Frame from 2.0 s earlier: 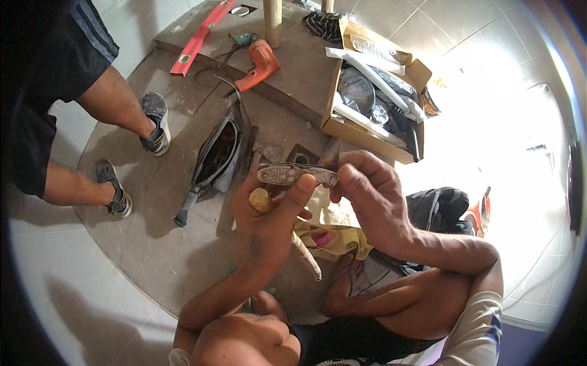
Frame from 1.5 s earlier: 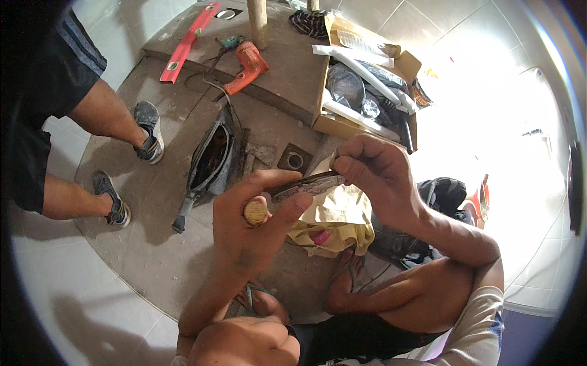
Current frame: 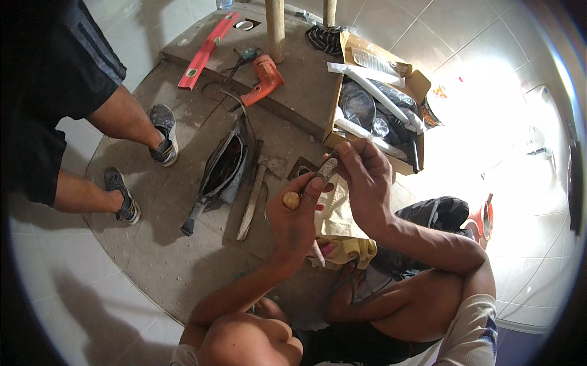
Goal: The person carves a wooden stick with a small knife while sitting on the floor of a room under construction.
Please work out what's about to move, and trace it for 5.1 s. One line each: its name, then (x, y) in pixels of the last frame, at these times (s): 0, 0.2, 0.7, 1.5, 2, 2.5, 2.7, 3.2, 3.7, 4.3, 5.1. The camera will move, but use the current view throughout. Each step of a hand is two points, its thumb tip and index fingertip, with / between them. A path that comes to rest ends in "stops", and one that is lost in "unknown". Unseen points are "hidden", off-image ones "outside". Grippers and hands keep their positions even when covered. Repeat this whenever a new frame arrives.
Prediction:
small folding pocket knife: (327, 170) (335, 160) (333, 153) (450, 204) (476, 218) (470, 211) (469, 226) (462, 262) (454, 259) (457, 264) (458, 262)
wooden stick: (304, 229) (300, 229) (292, 209) (393, 197) (440, 150) (441, 136) (485, 188) (446, 256) (444, 254) (450, 260) (450, 259)
dark gray fabric bag: (422, 231) (422, 231) (422, 231) (424, 242) (478, 230) (474, 207) stops
left hand: (317, 177)/(319, 174) (323, 180)/(322, 176) (339, 178)/(276, 115) (433, 212)/(410, 195) (439, 157)/(441, 154) (451, 147)/(444, 139) (496, 198)/(483, 195) (459, 257)/(451, 261) (454, 256)/(450, 257) (458, 266)/(452, 267) (458, 263)/(451, 266)
right hand: (344, 145)/(335, 152) (327, 160)/(312, 176) (301, 179)/(321, 177) (442, 260)/(445, 267) (474, 220)/(473, 221) (473, 205)/(464, 209) (481, 263)/(472, 259) (463, 261)/(459, 268) (456, 259)/(452, 266) (458, 264)/(455, 270) (458, 262)/(456, 269)

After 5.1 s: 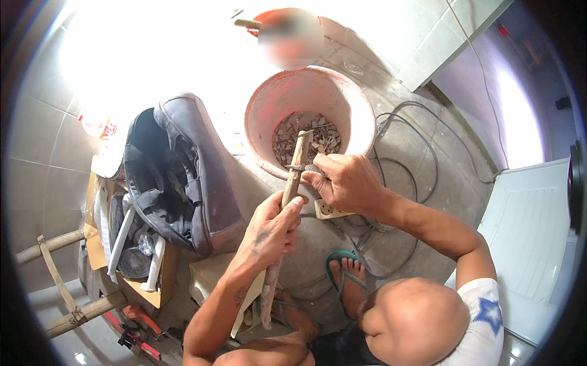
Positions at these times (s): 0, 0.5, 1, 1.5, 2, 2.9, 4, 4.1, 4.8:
small folding pocket knife: (311, 168) (312, 170) (309, 171) (311, 172) (308, 163) (303, 170) (314, 181) (303, 198) (303, 185)
wooden stick: (282, 227) (281, 229) (276, 230) (277, 228) (275, 228) (272, 240) (273, 248) (279, 244) (277, 241)
left hand: (301, 198)/(307, 203) (300, 202)/(306, 209) (294, 200)/(301, 207) (296, 199)/(302, 204) (293, 197)/(299, 203) (279, 206)/(292, 217) (287, 219)/(289, 227) (295, 218)/(297, 228) (287, 208)/(298, 225)
right hand: (308, 175)/(326, 173) (311, 166)/(325, 169) (304, 175)/(324, 176) (304, 178)/(322, 179) (303, 167)/(318, 169) (301, 175)/(318, 170) (308, 185)/(324, 185) (300, 200)/(311, 192) (302, 189)/(314, 182)

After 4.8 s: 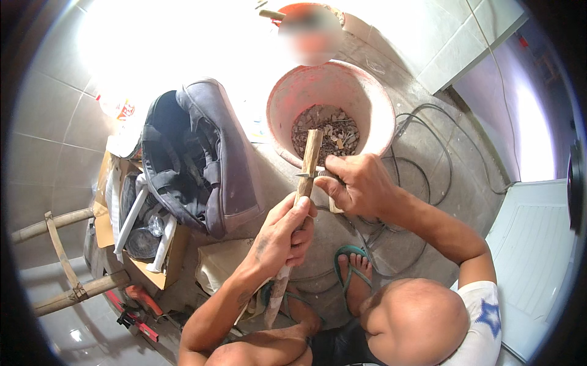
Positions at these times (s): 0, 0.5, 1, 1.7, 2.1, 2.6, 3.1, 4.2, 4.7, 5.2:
small folding pocket knife: (322, 175) (327, 181) (333, 178) (327, 164) (328, 158) (343, 151) (334, 173) (330, 182) (356, 135) (365, 119)
wooden stick: (293, 227) (299, 228) (302, 230) (293, 235) (290, 225) (297, 229) (298, 240) (296, 232) (293, 240) (305, 244)
left hand: (305, 195)/(314, 213) (302, 198)/(321, 214) (305, 203)/(320, 218) (297, 203)/(315, 217) (287, 191)/(311, 205) (298, 204)/(310, 216) (302, 212)/(314, 224) (300, 201)/(318, 210) (302, 208)/(318, 222) (311, 212)/(320, 222)
right hand: (321, 179)/(333, 174) (323, 191)/(337, 184) (330, 182)/(340, 177) (323, 169)/(340, 165) (325, 156)/(342, 161) (344, 146)/(355, 151) (333, 168)/(346, 165) (331, 181)/(343, 180) (349, 137)/(353, 144) (349, 135)/(363, 142)

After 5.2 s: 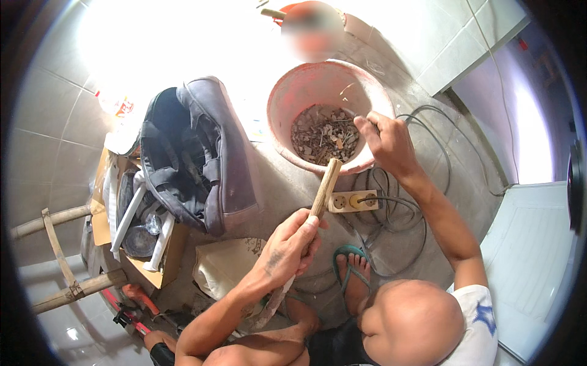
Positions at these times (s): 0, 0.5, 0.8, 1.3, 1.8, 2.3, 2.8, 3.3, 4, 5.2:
small folding pocket knife: (363, 120) (364, 121) (323, 187) (320, 186) (355, 117) (362, 110) (327, 151) (321, 155) (342, 115) (322, 180)
wooden stick: (303, 242) (303, 244) (298, 232) (296, 235) (296, 236) (300, 237) (291, 230) (289, 227) (291, 233) (291, 235)
left hand: (309, 211)/(318, 221) (314, 215)/(319, 222) (309, 199)/(312, 206) (304, 199)/(316, 204) (310, 202)/(323, 211) (312, 205)/(318, 210) (305, 194)/(314, 200) (300, 187)/(313, 196) (297, 189)/(317, 205) (303, 194)/(316, 209)
right hand: (347, 135)/(360, 143) (354, 130)/(362, 139) (322, 189)/(328, 182) (319, 187)/(327, 181) (348, 120)/(355, 132) (349, 122)/(357, 130) (325, 146)/(336, 149) (321, 146)/(334, 150) (331, 128)/(345, 139) (323, 175)/(333, 175)

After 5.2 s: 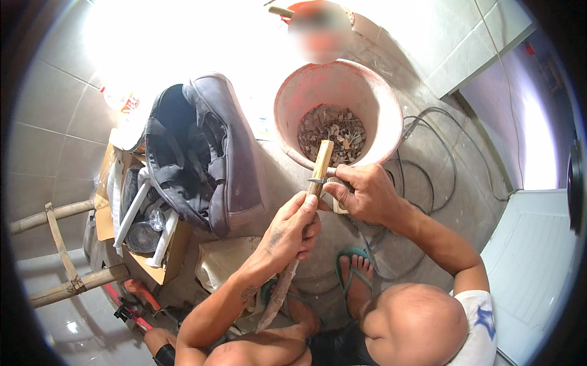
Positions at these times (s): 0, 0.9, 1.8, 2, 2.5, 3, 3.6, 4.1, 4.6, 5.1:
small folding pocket knife: (332, 180) (346, 175) (335, 183) (333, 165) (330, 183) (347, 141) (370, 104) (331, 172) (330, 182) (343, 152)
right hand: (333, 175)/(343, 175) (341, 174)/(348, 176) (330, 188)/(342, 185) (335, 160)/(349, 161) (326, 191)/(328, 175) (343, 143)/(353, 150) (359, 111)/(367, 120) (329, 176)/(338, 169) (327, 187)/(336, 180) (343, 156)/(355, 160)

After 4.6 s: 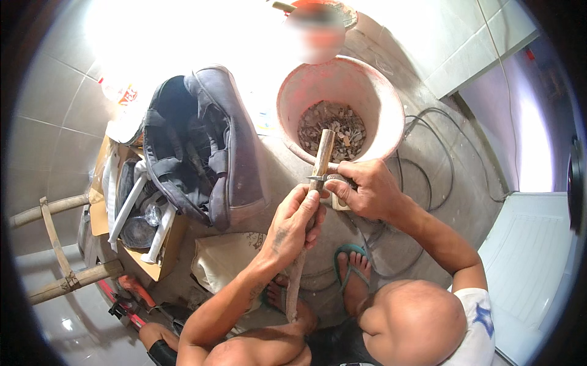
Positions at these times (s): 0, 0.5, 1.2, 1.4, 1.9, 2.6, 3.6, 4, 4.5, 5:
small folding pocket knife: (333, 177) (346, 147) (342, 172) (342, 161) (351, 169) (353, 156) (351, 167) (374, 124) (394, 105) (329, 195)
wooden stick: (305, 224) (308, 222) (312, 226) (309, 228) (318, 231) (311, 228) (306, 231) (300, 226) (314, 243) (303, 238)
left hand: (313, 191)/(326, 198) (318, 193)/(323, 199) (323, 201)/(322, 206) (325, 207)/(322, 210) (324, 201)/(333, 211) (324, 202)/(328, 213) (320, 210)/(315, 212) (314, 200)/(317, 209) (316, 214)/(328, 229) (305, 202)/(319, 215)
right hand: (331, 181)/(339, 175) (346, 150)/(358, 155) (338, 175)/(352, 177) (344, 156)/(356, 158) (346, 177)/(361, 176) (357, 150)/(373, 154) (344, 174)/(360, 171) (374, 123)/(376, 131) (379, 117)/(383, 126) (330, 199)/(346, 194)

